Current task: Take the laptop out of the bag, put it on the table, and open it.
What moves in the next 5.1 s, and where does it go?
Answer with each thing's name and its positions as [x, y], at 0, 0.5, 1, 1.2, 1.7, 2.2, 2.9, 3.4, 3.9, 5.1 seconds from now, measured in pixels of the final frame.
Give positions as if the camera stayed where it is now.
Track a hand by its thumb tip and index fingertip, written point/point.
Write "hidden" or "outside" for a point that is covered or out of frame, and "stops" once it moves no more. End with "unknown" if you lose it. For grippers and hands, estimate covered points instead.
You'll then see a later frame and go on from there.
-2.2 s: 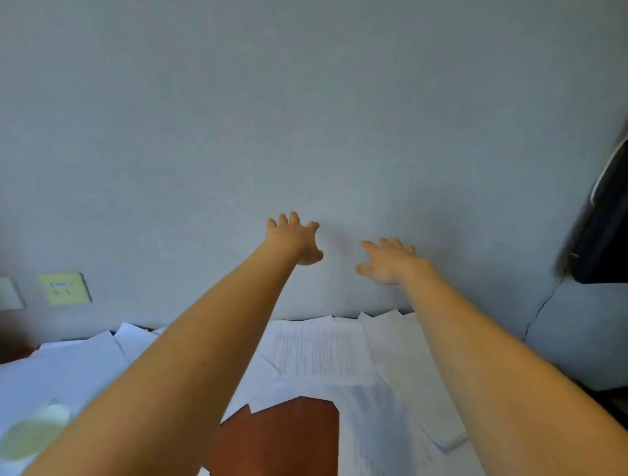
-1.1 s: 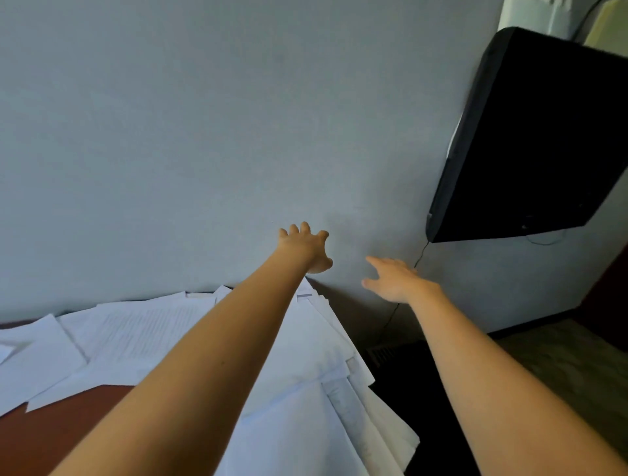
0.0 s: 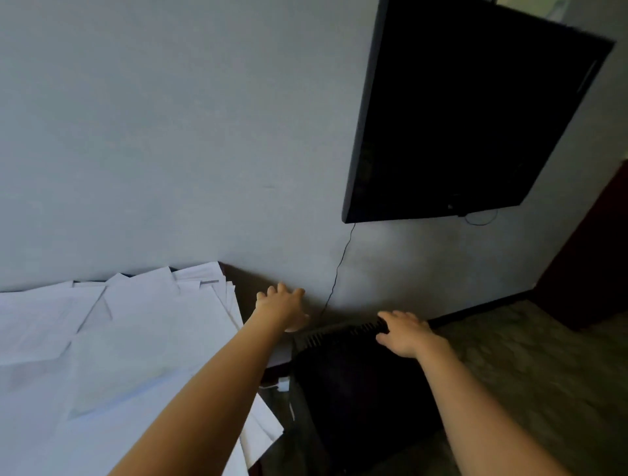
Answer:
black laptop bag: [363, 398] [363, 398] [363, 398] [363, 398] [363, 398] [360, 406] [365, 371] [364, 336] [367, 346] [369, 347]
left hand: [309, 314]/[300, 287] [321, 341]/[312, 315] [319, 334]/[310, 320] [318, 347]/[308, 335] [318, 352]/[305, 345] [316, 350]/[309, 344] [333, 333]/[324, 329] [336, 314]/[328, 308] [343, 334]/[334, 325] [305, 332]/[309, 331]
right hand: [375, 332]/[377, 308] [388, 349]/[385, 328] [370, 339]/[366, 326] [366, 341]/[363, 329] [350, 334]/[348, 320] [334, 338]/[327, 332] [349, 305]/[344, 301] [355, 293]/[357, 290] [356, 295]/[351, 284] [329, 336]/[328, 317]

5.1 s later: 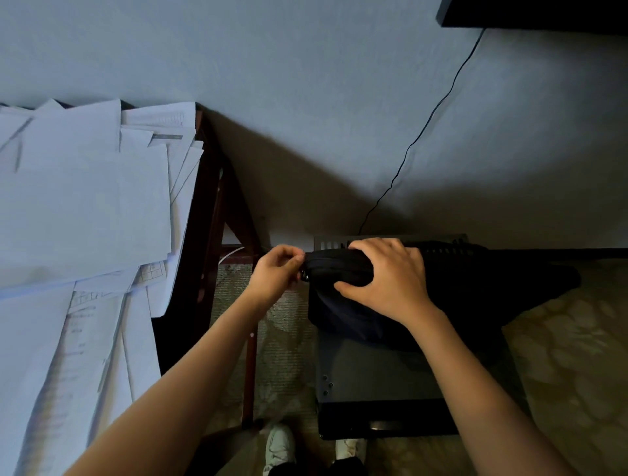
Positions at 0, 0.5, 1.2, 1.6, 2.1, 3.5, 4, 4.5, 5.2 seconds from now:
black laptop bag: [412, 299] [416, 298] [412, 287] [428, 291] [435, 291] [437, 291] [448, 309] [463, 345] [459, 332]
silver HP laptop: hidden hidden hidden hidden hidden [411, 258] [434, 266] [467, 268] [491, 223]
left hand: [299, 256]/[305, 257] [337, 242]/[332, 238] [363, 233]/[367, 235] [409, 254]/[433, 252] [408, 257]/[437, 275] [422, 312]/[426, 273] [430, 310]/[426, 300] [447, 335]/[437, 321] [413, 298]/[391, 274]
right hand: [333, 279]/[346, 242] [332, 274]/[342, 245] [444, 240]/[425, 241] [519, 239]/[508, 229] [563, 255]/[547, 264] [417, 270]/[417, 256] [439, 275]/[435, 263] [473, 270]/[474, 254] [487, 197]/[510, 183]

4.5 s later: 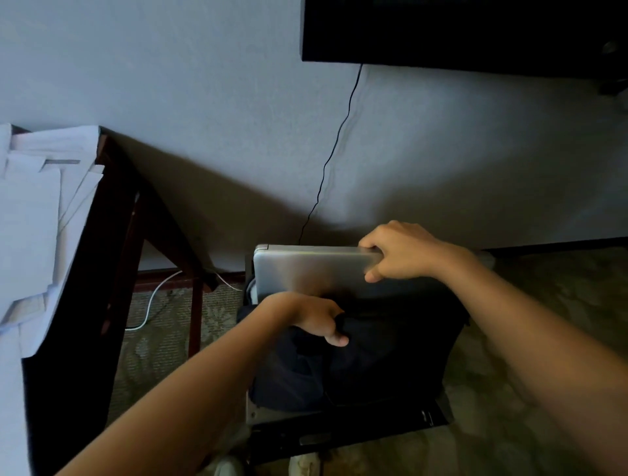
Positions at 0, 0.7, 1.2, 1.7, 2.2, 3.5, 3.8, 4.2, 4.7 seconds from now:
black laptop bag: [358, 348] [350, 337] [330, 322] [330, 322] [330, 322] hidden hidden hidden hidden
silver HP laptop: [358, 275] [360, 233] [330, 193] [203, 108] outside outside outside outside outside
left hand: [347, 340]/[345, 328] [319, 308]/[303, 286] [315, 191]/[284, 227] [189, 127]/[87, 113] outside outside outside outside outside
right hand: [362, 276]/[365, 261] [357, 209]/[369, 196] [317, 143]/[344, 133] outside outside outside outside outside outside

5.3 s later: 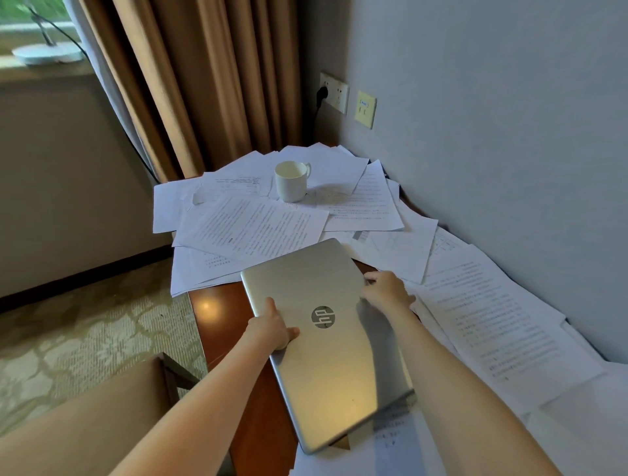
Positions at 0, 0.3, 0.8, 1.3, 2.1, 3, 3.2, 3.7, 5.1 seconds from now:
silver HP laptop: [325, 332] [328, 333] [321, 318] [328, 311] [330, 318] [330, 315] [329, 320] [337, 322] [320, 323]
left hand: [295, 327]/[267, 306] [331, 316]/[323, 287] [412, 329]/[417, 315] [431, 334]/[416, 344] [378, 350]/[403, 341] [357, 338]/[379, 320] [324, 286]/[334, 262] [307, 261]/[308, 250] [291, 275]/[298, 266]
right hand: [368, 290]/[364, 289] [394, 299]/[384, 281] [439, 345]/[447, 333] [462, 360]/[468, 371] [420, 400]/[448, 394] [406, 414]/[401, 413] [392, 383]/[377, 389] [400, 376]/[416, 399] [323, 329]/[341, 323]

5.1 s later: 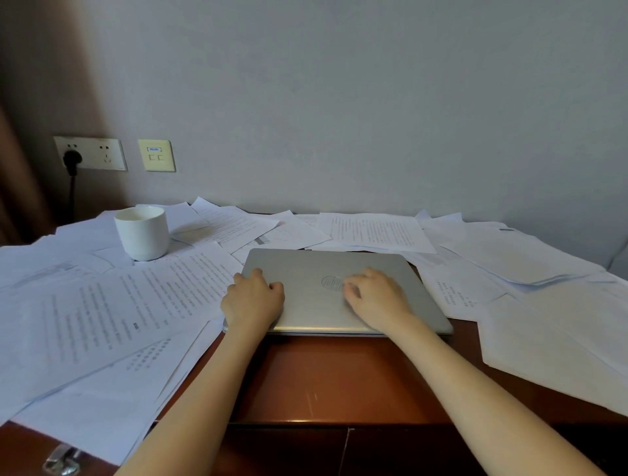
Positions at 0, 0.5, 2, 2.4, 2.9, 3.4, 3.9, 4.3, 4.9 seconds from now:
silver HP laptop: [334, 288] [337, 290] [329, 263] [332, 262] [333, 256] [332, 256] [331, 252] stops
left hand: [268, 280]/[256, 278] [258, 287]/[243, 274] [232, 286]/[239, 271] [227, 293]/[236, 269] [240, 294]/[246, 284] [247, 283]/[257, 256] [246, 277]/[257, 251] [253, 269]/[261, 251] [251, 263]/[258, 251]
right hand: [347, 281]/[344, 274] [327, 329]/[332, 321] [346, 195]/[331, 186] [353, 195]/[335, 191] [350, 173]/[335, 167] [335, 155]/[344, 157] [346, 177]/[348, 169] [328, 174]/[342, 143] [320, 175]/[340, 148]

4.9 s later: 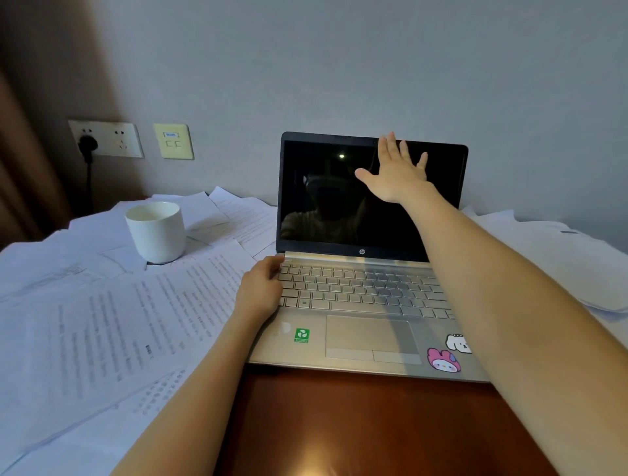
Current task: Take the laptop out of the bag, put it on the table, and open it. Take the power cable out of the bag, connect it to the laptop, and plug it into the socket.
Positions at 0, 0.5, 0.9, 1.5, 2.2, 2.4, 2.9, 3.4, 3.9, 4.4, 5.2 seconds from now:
left hand: [275, 273]/[283, 257] [272, 275]/[282, 258] [276, 271]/[275, 255] [278, 280]/[277, 276] [278, 280]/[286, 265] [285, 284]/[289, 274] [295, 276]/[287, 262] [390, 280]/[381, 244] [493, 261]/[510, 230] [526, 209]/[534, 184] [620, 183]/[622, 163]
right hand: [358, 170]/[383, 137] [371, 174]/[390, 136] [414, 290]/[428, 256] [448, 293]/[450, 287] [464, 302]/[475, 294] [467, 304]/[472, 297] [461, 303]/[463, 293] [484, 286]/[485, 266] [526, 265]/[531, 247] [562, 210]/[567, 203] outside

